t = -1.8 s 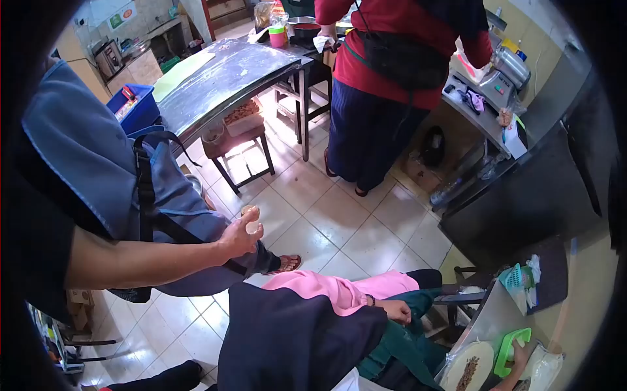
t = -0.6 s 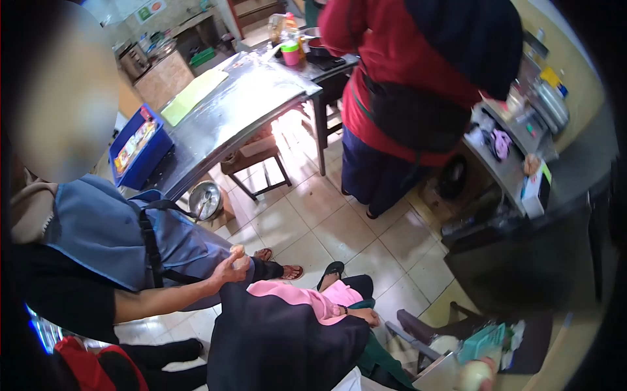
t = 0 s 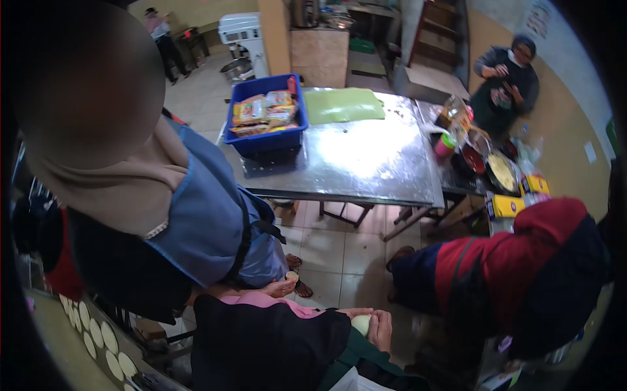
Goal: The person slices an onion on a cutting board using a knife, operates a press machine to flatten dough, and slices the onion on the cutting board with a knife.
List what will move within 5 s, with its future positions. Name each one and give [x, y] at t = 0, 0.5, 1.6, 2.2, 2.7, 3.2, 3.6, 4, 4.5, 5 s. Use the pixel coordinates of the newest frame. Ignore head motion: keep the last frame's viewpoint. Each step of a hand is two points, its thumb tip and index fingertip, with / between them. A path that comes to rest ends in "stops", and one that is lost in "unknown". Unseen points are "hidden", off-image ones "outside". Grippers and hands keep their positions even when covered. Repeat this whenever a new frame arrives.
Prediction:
peeled white onion: [362, 324] [389, 289] [336, 130] [307, 117] [299, 115] [330, 117] [352, 119] [365, 117] [337, 159] [360, 149]
green cutting board: [343, 105] [343, 105] [343, 105] [343, 105] [343, 105] [343, 113] [353, 97] [386, 75] [368, 153] [366, 168]
red utility knife: [292, 87] [292, 87] [292, 87] [290, 80] [302, 79] [390, 101] [396, 88] [394, 65] [339, 155] [362, 168]
left hand: [388, 314]/[386, 323] [391, 265]/[393, 275] [329, 155]/[342, 163] [305, 160]/[318, 163] [289, 156]/[307, 160] [311, 155]/[327, 163] [329, 155]/[344, 163] [336, 153]/[351, 162] [297, 187]/[320, 189] [328, 165]/[345, 170]
right hand: [375, 316]/[374, 315] [404, 288]/[407, 296] [365, 108]/[371, 113] [287, 89]/[284, 88] [296, 77]/[300, 77] [379, 105]/[388, 107] [384, 89]/[391, 87] [393, 68]/[391, 67] [339, 161]/[344, 161] [367, 179]/[373, 177]

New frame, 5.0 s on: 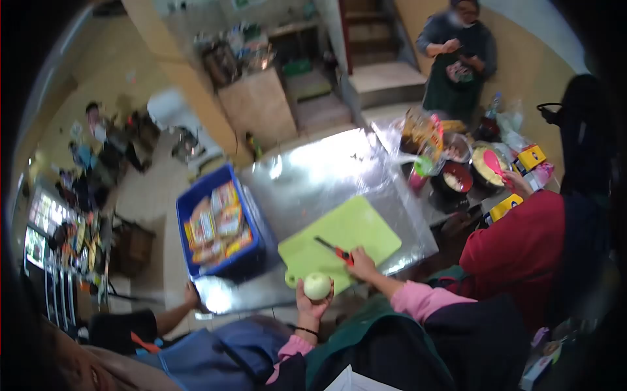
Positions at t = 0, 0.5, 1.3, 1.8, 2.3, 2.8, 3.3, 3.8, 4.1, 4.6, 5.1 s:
peeled white onion: [316, 285] [342, 251] [331, 238] [331, 234] [299, 226] stops
red utility knife: [337, 251] [368, 240] [370, 239] [366, 232] [364, 225] [358, 229] [350, 234] [339, 233] stops
left hand: [296, 279]/[317, 274] [347, 247]/[330, 245] [327, 244]/[320, 239] [322, 238]/[318, 236] [375, 245]/[374, 244] [371, 251]/[373, 248] [366, 253]/[366, 248] [356, 253]/[358, 253] [358, 251]/[355, 248] [352, 254]/[354, 258] [355, 253]/[356, 256]
right hand: [345, 265]/[351, 257] [365, 236]/[364, 245] [369, 243]/[368, 248] [368, 238]/[365, 242] [369, 235]/[359, 234] [361, 238]/[364, 234] [355, 242]/[356, 237] [346, 236]/[351, 241] [342, 236]/[353, 245] [339, 242]/[345, 236] [339, 236]/[342, 227]

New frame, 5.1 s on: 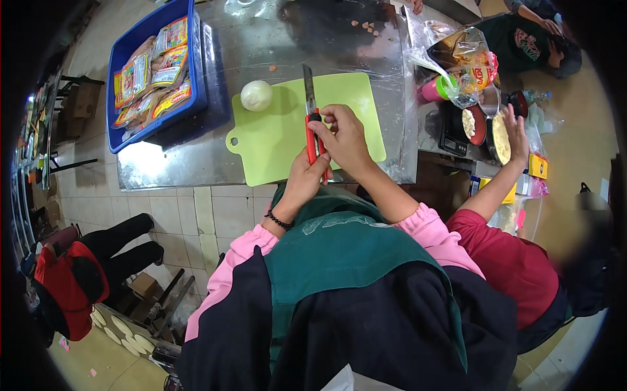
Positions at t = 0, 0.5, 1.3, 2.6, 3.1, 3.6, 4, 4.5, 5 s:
peeled white onion: [257, 96] [257, 96] [256, 90] [331, 123] [334, 115] [338, 110] [337, 113] [316, 119] [301, 119]
red utility knife: [312, 119] [313, 123] [336, 129] [325, 149] [324, 143] [323, 144] [316, 143] [325, 158] [314, 145]
left hand: [326, 154]/[326, 157] [328, 162]/[328, 161] [259, 110]/[246, 89] [306, 105]/[303, 104] [307, 104]/[303, 103] [311, 105]/[307, 105] [310, 105]/[306, 104] [291, 110]/[283, 102] [282, 109]/[272, 113]
right hand: [314, 122]/[322, 111] [314, 130]/[320, 121] [327, 138]/[324, 129] [327, 171]/[334, 164] [323, 161]/[330, 164] [322, 158]/[328, 161] [313, 156]/[320, 158] [323, 174]/[326, 178] [311, 159]/[316, 162]

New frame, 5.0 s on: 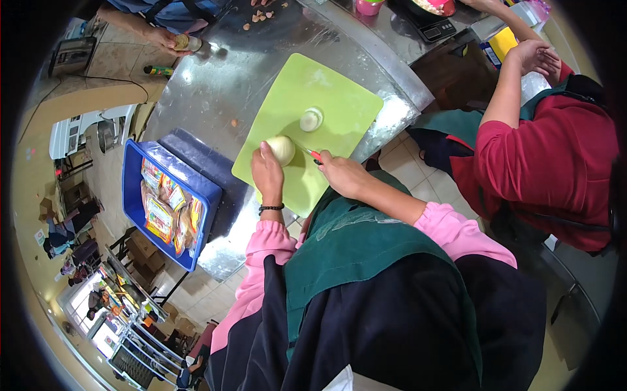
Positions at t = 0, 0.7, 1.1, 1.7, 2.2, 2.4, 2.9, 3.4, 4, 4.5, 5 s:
peeled white onion: [280, 151] [283, 143] [281, 141] [282, 138] [274, 154] [271, 163] stops
red utility knife: [313, 153] [305, 153] [301, 146] [306, 148] [322, 157] [320, 149] [302, 170] [302, 173] [303, 112] [276, 100] hidden
left hand: [269, 146]/[267, 153] [273, 137]/[270, 132] [275, 136]/[272, 131] [277, 134]/[273, 128] [269, 150]/[259, 147] [262, 161]/[257, 157] [273, 166]/[265, 160] [273, 167]/[268, 163] [293, 203]/[284, 191] [309, 280]/[311, 270] [326, 324]/[326, 318]
right hand: [321, 167]/[328, 163] [315, 166]/[325, 163] [309, 159]/[318, 156] [312, 161]/[320, 157] [329, 172]/[339, 169] [324, 163]/[333, 158] [306, 186]/[312, 177] [304, 188]/[312, 182] [310, 127]/[306, 111] [276, 108]/[268, 95] [285, 290]/[283, 289]

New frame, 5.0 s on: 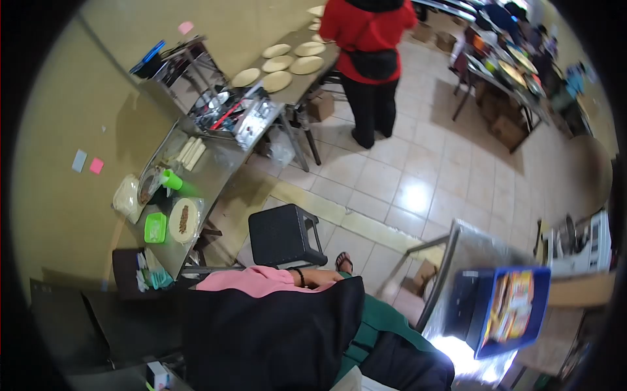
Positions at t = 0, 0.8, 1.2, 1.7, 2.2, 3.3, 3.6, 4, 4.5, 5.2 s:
long white-handled knife: [248, 95] [248, 95] [240, 104] [256, 89] [276, 73] [343, 302] [366, 378] outside outside outside
left hand: [342, 291]/[343, 292] [248, 124]/[245, 124] [233, 114]/[236, 114] [224, 122]/[226, 117] [229, 119]/[232, 118] [377, 277]/[383, 273] [437, 368]/[439, 369] outside outside outside
right hand: [403, 319]/[404, 311] [260, 90]/[260, 89] [253, 99]/[251, 96] [266, 83]/[268, 81] [295, 57]/[303, 59] [275, 240]/[276, 236] [346, 353]/[344, 359] outside outside outside

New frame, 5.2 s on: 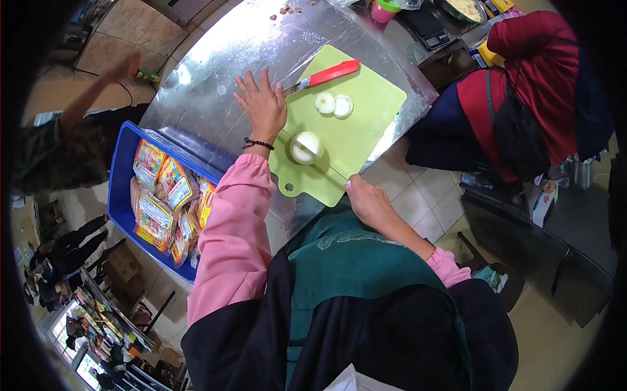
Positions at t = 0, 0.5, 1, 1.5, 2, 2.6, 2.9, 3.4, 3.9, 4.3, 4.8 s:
long white-handled knife: [318, 159] [319, 158] [317, 156] [317, 155] [317, 155] [317, 155] [311, 150] [315, 156] [324, 146] [323, 147] [316, 144]
right hand: [347, 188]/[357, 187] [344, 184]/[356, 185] [343, 181]/[354, 182] [342, 179]/[353, 180] [341, 178]/[353, 179] [341, 178]/[353, 179] [342, 178]/[352, 177] [345, 180]/[353, 179] [361, 177]/[355, 165] [369, 184]/[348, 158] [360, 177]/[339, 156]

